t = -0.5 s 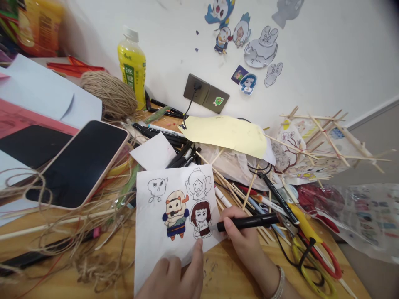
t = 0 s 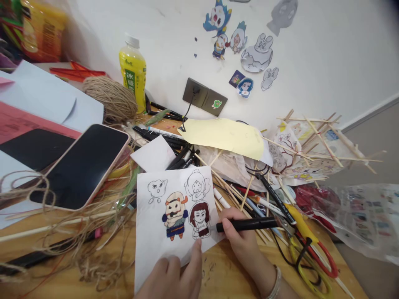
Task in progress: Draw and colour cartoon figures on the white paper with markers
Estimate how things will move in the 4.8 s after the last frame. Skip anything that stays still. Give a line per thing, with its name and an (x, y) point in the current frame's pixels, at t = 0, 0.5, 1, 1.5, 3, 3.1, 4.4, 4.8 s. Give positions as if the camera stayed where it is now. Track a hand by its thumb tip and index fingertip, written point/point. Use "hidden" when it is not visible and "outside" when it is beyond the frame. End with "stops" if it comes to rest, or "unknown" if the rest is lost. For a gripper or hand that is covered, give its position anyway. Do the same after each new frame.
black marker: (247, 224) (261, 223) (259, 233) (318, 240) outside outside hidden outside
right hand: (220, 219)/(220, 230) (239, 206)/(231, 210) (242, 201)/(241, 190) (278, 207)/(260, 211) outside/(232, 289) outside/(240, 281) (202, 266)/(204, 264) (211, 267)/(208, 264)

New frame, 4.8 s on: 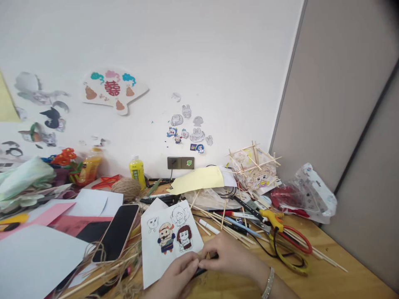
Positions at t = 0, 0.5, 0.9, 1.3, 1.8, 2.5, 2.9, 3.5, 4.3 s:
black marker: (203, 265) (207, 262) (207, 261) (203, 258) (198, 271) (214, 236) (244, 214) stops
white marker with orange cap: hidden (228, 212) (228, 208) (213, 231) (205, 248) (229, 219) (247, 203) (194, 257) (206, 236)
left hand: (199, 258)/(201, 272) (206, 266)/(198, 279) (206, 265)/(200, 275) (204, 261)/(200, 270) (207, 273)/(200, 278) (205, 263)/(204, 261) (208, 271)/(202, 276) (196, 248)/(191, 256) (195, 246)/(194, 251)
right hand: (199, 265)/(200, 267) (225, 215)/(223, 217) (228, 209)/(226, 211) (207, 234)/(207, 237) (199, 252)/(205, 257) (224, 218)/(223, 220) (248, 204)/(246, 201) (196, 251)/(194, 251) (211, 224)/(208, 224)

